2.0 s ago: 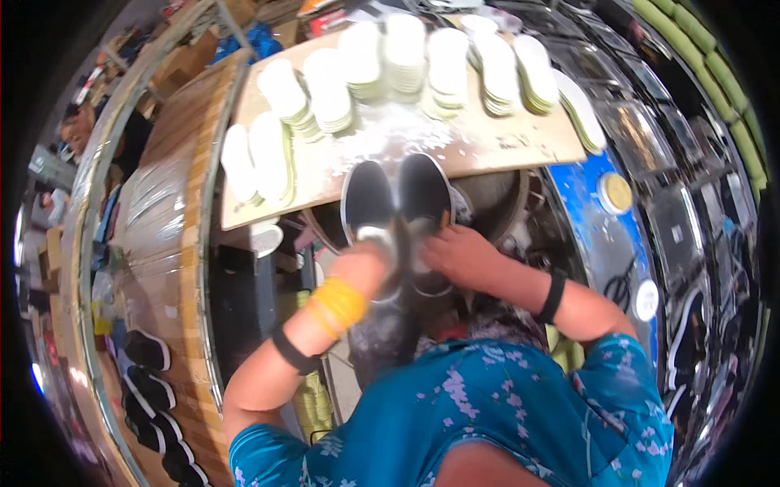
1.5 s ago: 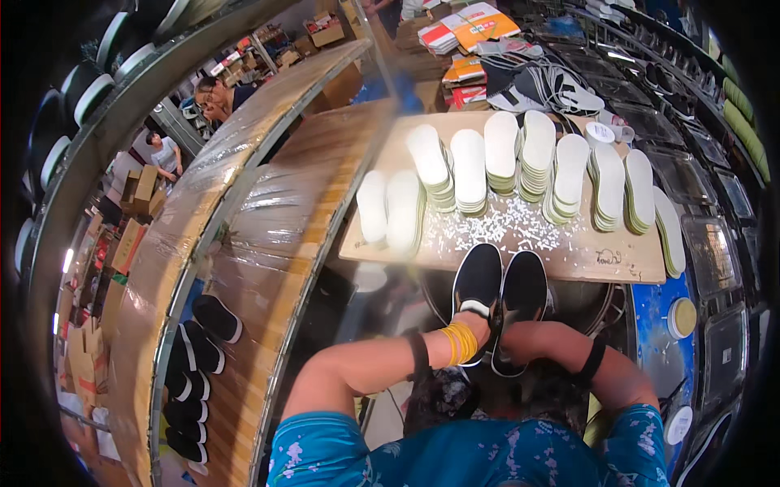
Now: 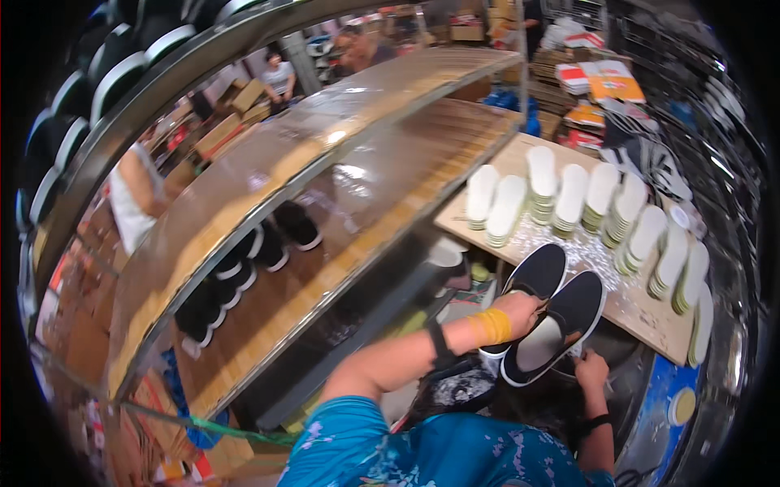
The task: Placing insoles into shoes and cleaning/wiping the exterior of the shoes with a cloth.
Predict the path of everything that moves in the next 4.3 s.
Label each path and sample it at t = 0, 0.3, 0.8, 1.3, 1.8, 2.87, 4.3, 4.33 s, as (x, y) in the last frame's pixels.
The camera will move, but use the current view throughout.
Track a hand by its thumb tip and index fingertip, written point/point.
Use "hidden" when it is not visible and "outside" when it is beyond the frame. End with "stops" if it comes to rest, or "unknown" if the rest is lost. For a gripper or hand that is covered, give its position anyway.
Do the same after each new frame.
black slip-on shoe: (530, 286) (229, 195) (119, 292) (129, 258) stops
black slip-on shoe: (557, 329) (288, 220) (134, 265) (145, 238) stops
white and green insole: (540, 343) (258, 256) hidden hidden hidden hidden hidden hidden
bunch of yellow rubber bands: (492, 326) (151, 277) (103, 278) (199, 210) (539, 272) (522, 280) (492, 315) (491, 316)
left hand: (535, 312)/(540, 304) (246, 226)/(240, 219) (123, 257)/(124, 258) (295, 177)/(301, 165) (584, 212)/(589, 217) (558, 230)/(559, 231) (604, 324)/(629, 297) (604, 327)/(630, 295)
right hand: (578, 359)/(583, 358) (585, 361)/(589, 361) (590, 364)/(593, 365) (581, 366)/(583, 367) (567, 297)/(586, 267) (533, 294)/(539, 285) (573, 371)/(551, 364) (573, 371)/(552, 364)

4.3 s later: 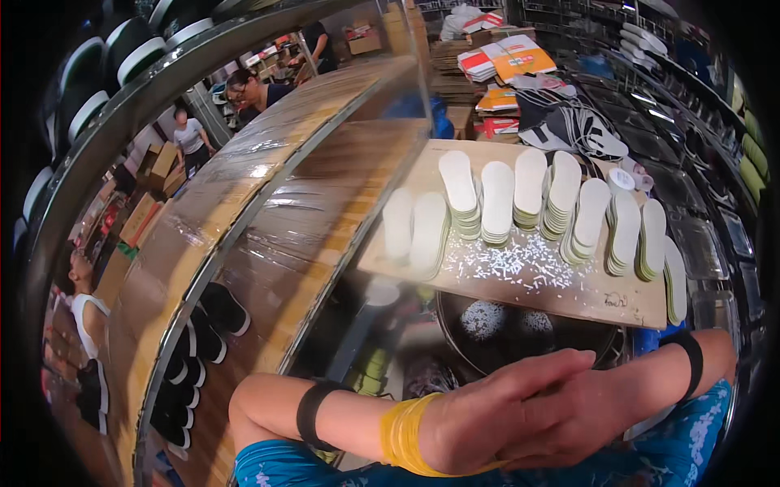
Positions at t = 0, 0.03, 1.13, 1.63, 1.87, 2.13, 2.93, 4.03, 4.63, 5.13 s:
bunch of yellow rubber bands: (408, 435) (408, 435) (421, 438) (456, 433) (465, 414) (472, 411) (641, 299) (290, 405) hidden hidden
left hand: (547, 416)/(578, 367) (548, 417)/(579, 365) (541, 429)/(570, 391) (510, 465)/(559, 427) (511, 430)/(549, 370) (530, 424)/(567, 359) (464, 390)/(475, 355) (283, 393)/(283, 389) (281, 385)/(276, 381) (349, 358)/(343, 348)
right hand: (518, 464)/(490, 462) (518, 465)/(492, 462) (526, 466)/(511, 463) (522, 453)/(504, 444) (532, 435)/(522, 421) (547, 423)/(534, 412) (610, 321)/(604, 320) (439, 374)/(436, 365) (448, 411)/(443, 402) (393, 407)/(391, 396)

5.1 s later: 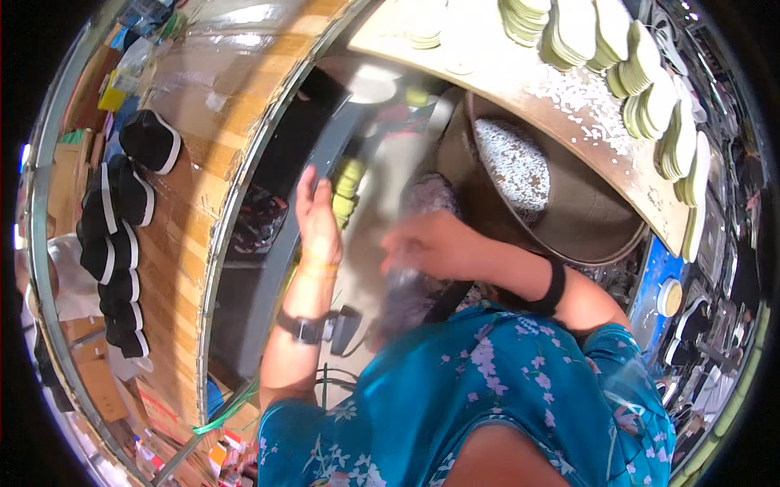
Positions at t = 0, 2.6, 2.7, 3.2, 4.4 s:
black slip-on shoe: hidden hidden hidden (718, 287) (724, 252)
black slip-on shoe: hidden hidden hidden (710, 311) (723, 294)
left hand: (325, 180)/(314, 165) (208, 243)/(208, 228) (218, 243)/(217, 228) (213, 270)/(212, 255) (598, 218)/(592, 196)
right hand: (400, 265)/(394, 245) (461, 235)/(454, 229) (464, 236)/(458, 230) (481, 255)/(478, 244) (694, 296)/(695, 304)

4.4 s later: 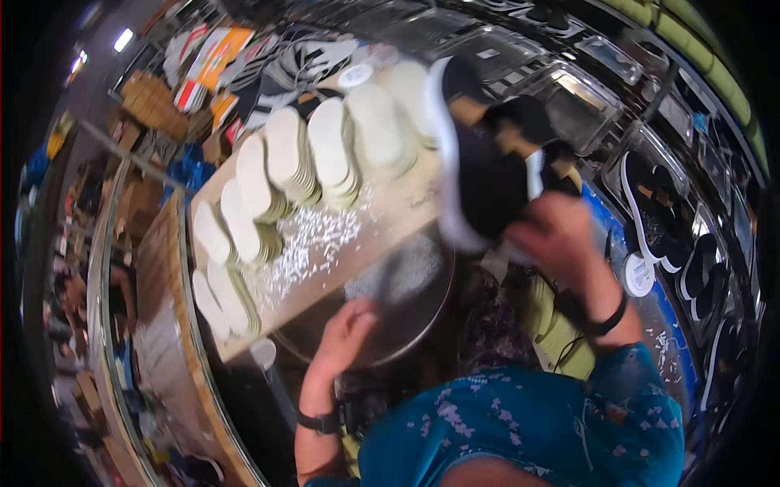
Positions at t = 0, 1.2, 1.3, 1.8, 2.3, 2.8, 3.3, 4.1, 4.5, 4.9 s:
black slip-on shoe: (469, 152) (322, 317) (314, 311) (302, 312) hidden hidden hidden (326, 347) (303, 328) (326, 347)
black slip-on shoe: (536, 158) (382, 300) (369, 301) (360, 311) hidden hidden hidden (285, 374) (359, 319) (372, 321)
black scissors: (590, 299) (590, 299) (590, 299) (594, 277) (518, 298) (327, 348) (346, 372) (609, 268) (611, 276) (611, 276)
left hand: (372, 318)/(368, 298) (382, 319)/(366, 319) (366, 317)/(359, 324) (340, 325)/(334, 332) unknown
right hand: (506, 229)/(525, 223) (416, 302)/(413, 281) (426, 307)/(421, 290) (598, 286)/(602, 282) (516, 307)/(505, 279) (343, 362)/(339, 323) (358, 382)/(350, 349) (611, 274)/(617, 255) (461, 308)/(458, 281) (408, 223)/(398, 203)

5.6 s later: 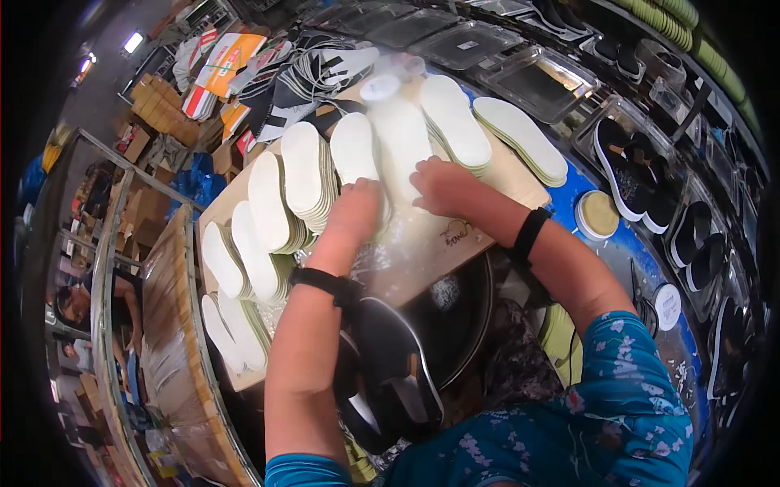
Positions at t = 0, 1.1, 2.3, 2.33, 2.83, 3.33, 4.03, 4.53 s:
black slip-on shoe: (353, 396) (353, 396) (349, 375) (344, 384) (287, 422) (149, 319) (156, 279) (156, 279)
black slip-on shoe: (397, 365) (397, 365) (402, 350) (399, 351) (355, 394) (157, 290) (147, 330) (147, 330)
white and green insole: (355, 156) outside (357, 388) (352, 395) hidden hidden hidden hidden
white and green insole: (403, 144) (412, 481) (396, 384) (395, 386) (320, 446) hidden hidden hidden
black slip-on shoe: (619, 168) (619, 168) (619, 168) (619, 168) (619, 168) (593, 141) (562, 115) (428, 320)
black slip-on shoe: (654, 185) (654, 185) (654, 185) (654, 185) (654, 185) (629, 155) (597, 125) (515, 304)
left hand: (371, 203)/(370, 190) outside (383, 420)/(379, 406) (385, 415)/(382, 406) (321, 424)/(322, 419) (140, 312)/(143, 312) (410, 389)/(403, 379) (383, 374)/(375, 355)
right hand: (419, 202)/(423, 188) (481, 450)/(451, 430) (437, 406)/(435, 400) (436, 406)/(435, 400) (428, 378)/(413, 370) (453, 365)/(448, 353) (575, 135)/(579, 130) (497, 361)/(520, 353)

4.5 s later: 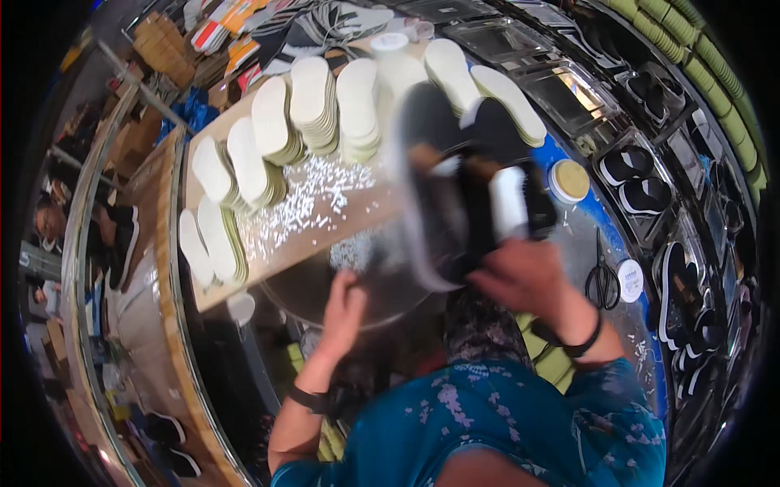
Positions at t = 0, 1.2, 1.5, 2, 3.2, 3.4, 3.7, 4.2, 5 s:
black scissors: (601, 278) (605, 276) (588, 276) (313, 302) (567, 272) (580, 282) (584, 297) (584, 297) hidden
black slip-on shoe: (433, 183) (308, 280) (313, 304) (322, 336) (337, 316) (340, 302) (357, 296) hidden hidden
black slip-on shoe: (509, 183) (360, 289) (325, 334) (285, 386) (297, 337) (299, 325) (318, 310) hidden hidden
round yellow sponge: (570, 180) (570, 180) (570, 180) (570, 180) (570, 180) (570, 180) (576, 185) (578, 185) (302, 243)
left hand: (358, 293)/(351, 276) (343, 297)/(336, 295) unknown
right hand: (479, 273)/(501, 267) (610, 290)/(620, 275) (585, 273)/(584, 251) (338, 333)/(335, 293) (563, 285)/(577, 273) (585, 275)/(589, 267) (575, 193)/(573, 183) (578, 177)/(577, 176) (323, 272)/(316, 271)

